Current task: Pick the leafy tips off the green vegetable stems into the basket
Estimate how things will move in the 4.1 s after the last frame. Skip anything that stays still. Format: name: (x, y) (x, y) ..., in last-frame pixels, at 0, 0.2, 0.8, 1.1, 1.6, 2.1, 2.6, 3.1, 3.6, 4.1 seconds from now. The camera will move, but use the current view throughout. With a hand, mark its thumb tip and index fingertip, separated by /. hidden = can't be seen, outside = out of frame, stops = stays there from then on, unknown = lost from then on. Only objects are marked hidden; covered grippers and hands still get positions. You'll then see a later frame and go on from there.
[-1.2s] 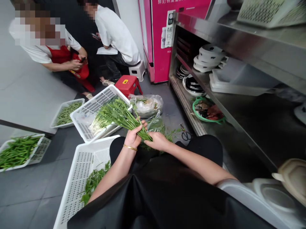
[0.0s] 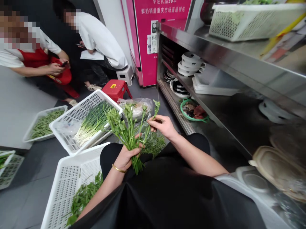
bunch of leafy green stems: (128, 137) (130, 137) (124, 136) (125, 135) (125, 137) (126, 137) (120, 136) (118, 138) (113, 137) (112, 138)
left hand: (141, 149)/(140, 134) (142, 152)/(140, 137) (137, 153)/(134, 136) (138, 153)/(135, 136) (137, 154)/(134, 137) (138, 155)/(135, 137) (134, 153)/(130, 136) (131, 156)/(129, 138) (128, 155)/(126, 136) (128, 155)/(125, 137)
right hand: (148, 122)/(148, 122) (151, 121)/(150, 121) (165, 126)/(161, 121) (161, 118)/(162, 122) (159, 117)/(157, 118) (158, 118)/(158, 120) (168, 127)/(169, 128) (161, 122)/(161, 123) (164, 122)/(160, 115) (173, 107)/(170, 107)

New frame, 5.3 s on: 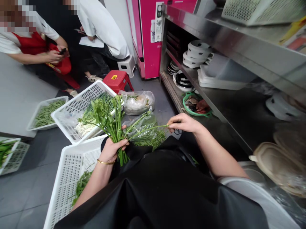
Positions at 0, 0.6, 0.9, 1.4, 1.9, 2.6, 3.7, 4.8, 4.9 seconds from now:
bunch of leafy green stems: (113, 126) (123, 126) (121, 129) (122, 129) (122, 128) (123, 126) (123, 133) (129, 128) (135, 127)
handful of leafy green tips: hidden hidden hidden hidden hidden hidden hidden (182, 118) (180, 125)
left hand: (129, 140)/(125, 126) (136, 142)/(135, 129) (134, 145)/(133, 130) (134, 145)/(133, 128) (133, 143)/(133, 127) (133, 140)/(135, 135) (132, 144)/(132, 146) (138, 140)/(139, 141) (140, 138)/(142, 136)
right hand: (168, 127)/(167, 130) (152, 132)/(151, 132) (150, 133)/(149, 130) (155, 133)/(156, 136) (156, 128)/(155, 128) (152, 123)/(149, 121) (154, 132)/(156, 134) (174, 111)/(173, 115) (171, 120)/(172, 123)

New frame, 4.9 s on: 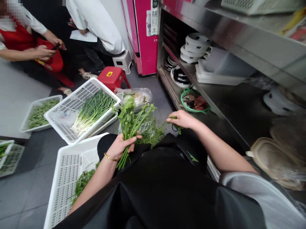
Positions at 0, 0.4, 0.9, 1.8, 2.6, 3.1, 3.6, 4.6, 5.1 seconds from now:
bunch of leafy green stems: (130, 127) (128, 127) (117, 128) (120, 133) (128, 129) (125, 124) (122, 124) (124, 125) (126, 127)
handful of leafy green tips: (177, 123) (171, 123) (163, 123) (160, 125) (180, 121) (167, 121) (182, 137) (169, 126) (160, 139)
left hand: (136, 139)/(138, 136) (137, 141)/(140, 135) (128, 141)/(128, 138) (129, 144)/(129, 143) (137, 141)/(137, 140) (136, 138)/(136, 137) (134, 137)/(132, 141) (135, 137)/(135, 138) (137, 141)/(136, 142)
right hand: (167, 119)/(169, 121) (151, 120)/(148, 117) (161, 123)/(158, 123) (155, 116)/(153, 120) (170, 113)/(170, 115) (166, 118)/(166, 118) (165, 130)/(171, 133) (159, 121)/(160, 121) (153, 130)/(154, 134)

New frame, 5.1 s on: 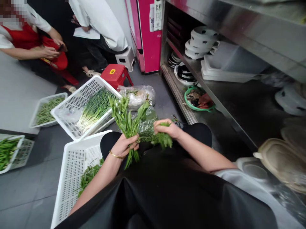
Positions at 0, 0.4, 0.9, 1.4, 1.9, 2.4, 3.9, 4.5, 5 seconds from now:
bunch of leafy green stems: (129, 124) (140, 123) (126, 120) (128, 124) (133, 121) (134, 121) (123, 124) (127, 123) (107, 118)
handful of leafy green tips: (163, 137) (155, 122) (167, 123) (157, 129) (147, 138) (178, 126) (176, 119) (164, 131) (201, 101)
left hand: (140, 138)/(139, 139) (147, 138)/(148, 135) (136, 132)/(137, 132) (136, 138)/(136, 136) (144, 136)/(141, 135) (143, 134)/(145, 132) (134, 135)/(135, 137) (139, 135)/(139, 135) (122, 123)/(123, 124)
right hand: (156, 128)/(158, 132) (159, 120)/(155, 117) (164, 122)/(163, 119) (155, 128)/(157, 128) (148, 133)/(147, 133) (166, 117)/(166, 118) (165, 114)/(165, 115) (156, 120)/(156, 121) (184, 87)/(179, 91)

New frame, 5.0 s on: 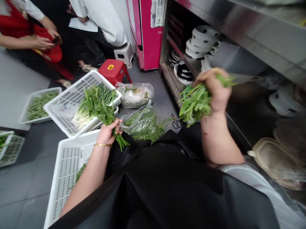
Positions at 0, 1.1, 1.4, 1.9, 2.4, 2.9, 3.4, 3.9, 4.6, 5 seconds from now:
bunch of leafy green stems: (105, 114) (121, 121) (125, 123) (126, 122) (129, 123) (136, 122) (140, 116) (144, 117) (135, 121) (126, 130)
handful of leafy green tips: (200, 101) (85, 173) stops
handful of leafy green tips: hidden hidden hidden (165, 114) (166, 133) (150, 138) (169, 135) (157, 117) (164, 103) (170, 124)
right hand: (186, 85)/(181, 90) (98, 131)/(95, 125) (147, 121)/(146, 121) (173, 108)/(170, 112) (162, 121)/(161, 126) (146, 133)/(147, 133) (162, 118)/(164, 123) (159, 115)/(154, 112) (164, 113)/(157, 110) (168, 129)/(172, 129)

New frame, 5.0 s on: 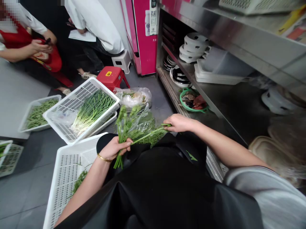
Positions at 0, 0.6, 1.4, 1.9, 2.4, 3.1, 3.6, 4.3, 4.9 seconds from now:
bunch of leafy green stems: (123, 134) (123, 126) (119, 128) (129, 125) (129, 123) (140, 119) (130, 126) (127, 131) (132, 129)
handful of leafy green tips: (167, 126) (176, 131) (165, 140) (150, 142) (158, 144) (161, 129) (163, 133) (178, 126) (159, 141)
left hand: (133, 143)/(133, 143) (133, 140)/(134, 140) (129, 142)/(129, 142) (140, 134)/(136, 136) (141, 133)/(139, 133) (149, 129)/(150, 129) (137, 135)/(136, 134) (134, 142)/(132, 140) (140, 138)/(138, 137)
right hand: (164, 131)/(169, 131) (167, 119)/(169, 122) (149, 139)/(153, 139) (141, 136)/(141, 134) (139, 138)/(145, 142) (153, 121)/(152, 117) (156, 127)/(156, 125) (166, 114)/(167, 119) (150, 130)/(153, 134)

